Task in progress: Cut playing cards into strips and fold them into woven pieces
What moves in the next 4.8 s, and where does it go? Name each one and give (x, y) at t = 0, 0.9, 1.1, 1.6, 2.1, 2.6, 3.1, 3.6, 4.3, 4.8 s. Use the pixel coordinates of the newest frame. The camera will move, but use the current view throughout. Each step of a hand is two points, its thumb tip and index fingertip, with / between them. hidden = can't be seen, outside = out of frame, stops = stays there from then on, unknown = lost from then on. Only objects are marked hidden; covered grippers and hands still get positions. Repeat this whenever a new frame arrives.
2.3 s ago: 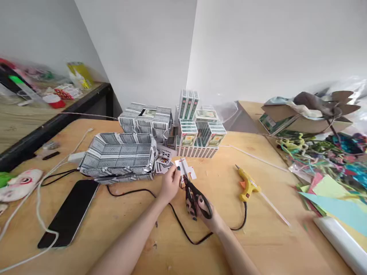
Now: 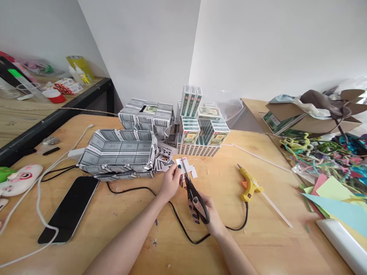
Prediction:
black-handled scissors: (193, 193) (191, 195) (191, 196) (191, 198) (190, 198) (214, 184) (223, 178) (222, 180) (226, 181) (226, 181)
small cut playing card piece: (180, 164) (177, 167) (177, 167) (179, 169) (179, 169) (181, 169) (182, 167) (181, 170) (182, 172) (175, 167)
left hand: (181, 169)/(179, 176) (178, 167)/(176, 174) (177, 167)/(177, 173) (179, 168)/(177, 175) (179, 168)/(178, 174) (182, 168)/(182, 175) (185, 171)/(185, 171) (180, 166)/(183, 166) (180, 170)/(183, 173) (177, 169)/(179, 174)
right hand: (193, 199)/(190, 201) (190, 202)/(184, 193) (191, 202)/(184, 192) (190, 203)/(184, 193) (189, 202)/(183, 194) (214, 184)/(207, 181) (226, 187)/(229, 177) (225, 187)/(228, 178) (183, 172)/(179, 174) (195, 176)/(194, 181)

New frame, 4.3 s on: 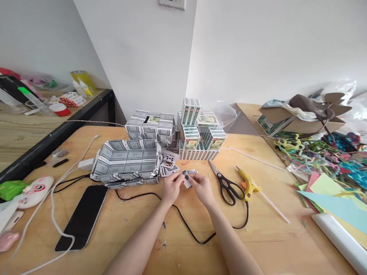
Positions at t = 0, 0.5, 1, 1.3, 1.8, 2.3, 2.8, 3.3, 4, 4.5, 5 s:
small cut playing card piece: (186, 176) (179, 172) (178, 172) (183, 174) (183, 176) hidden hidden hidden hidden hidden hidden
joker playing card: hidden hidden hidden hidden hidden (192, 162) (189, 165) (188, 173) (186, 176) stops
left hand: (184, 175)/(186, 177) (181, 174)/(183, 178) (183, 174)/(180, 181) (184, 177)/(181, 184) (184, 178)/(181, 185) (185, 178)/(182, 185) (191, 182)/(184, 169) (192, 187)/(182, 164) (188, 183)/(182, 173) (187, 179)/(185, 175) (187, 180)/(184, 181)
right hand: (187, 176)/(184, 178) (198, 179)/(198, 184) (197, 164)/(195, 171) (185, 159)/(182, 160) (183, 158)/(180, 159) (204, 167)/(203, 165) (198, 168)/(200, 175) (195, 178)/(198, 186) (190, 186)/(192, 166) (193, 180)/(193, 173) (190, 182)/(189, 176)

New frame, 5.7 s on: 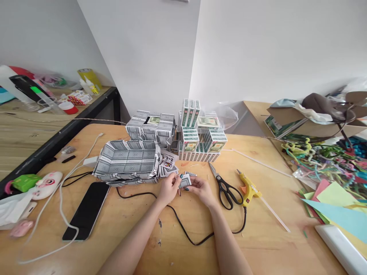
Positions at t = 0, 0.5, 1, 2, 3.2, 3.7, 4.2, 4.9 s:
left hand: (181, 178)/(179, 183) (186, 183)/(184, 190) (186, 184)/(182, 186) (187, 178)/(183, 180) (186, 179)/(183, 183) stops
right hand: (187, 189)/(185, 180) (193, 179)/(191, 179) (191, 180)/(189, 180) (190, 178)/(188, 179) (189, 178)/(190, 180) (191, 175)/(191, 180) stops

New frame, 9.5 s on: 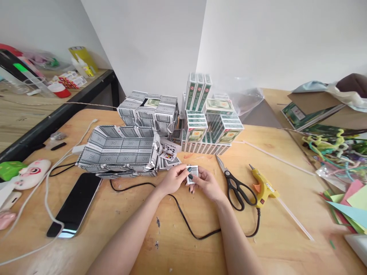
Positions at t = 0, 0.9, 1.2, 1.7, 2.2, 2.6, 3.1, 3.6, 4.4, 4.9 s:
right hand: (193, 176)/(191, 175) (192, 176)/(190, 175) (192, 176)/(190, 175) (192, 176)/(190, 174) (198, 167)/(197, 175) (198, 168)/(199, 175) (200, 166)/(201, 175) (200, 166)/(198, 172) (198, 172)/(194, 171) (196, 173)/(196, 173)

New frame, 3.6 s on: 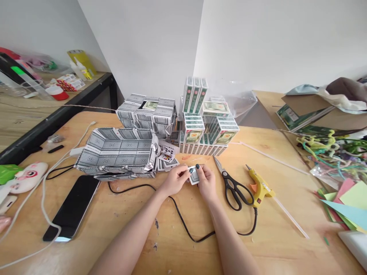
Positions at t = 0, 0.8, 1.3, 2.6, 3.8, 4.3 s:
left hand: (191, 172)/(185, 179) (186, 168)/(182, 176) (188, 167)/(185, 176) (189, 170)/(184, 178) (189, 170)/(190, 172) (191, 170)/(189, 174)
right hand: (198, 167)/(197, 173) (196, 173)/(192, 172) (194, 174)/(194, 174) (195, 168)/(193, 176) unknown

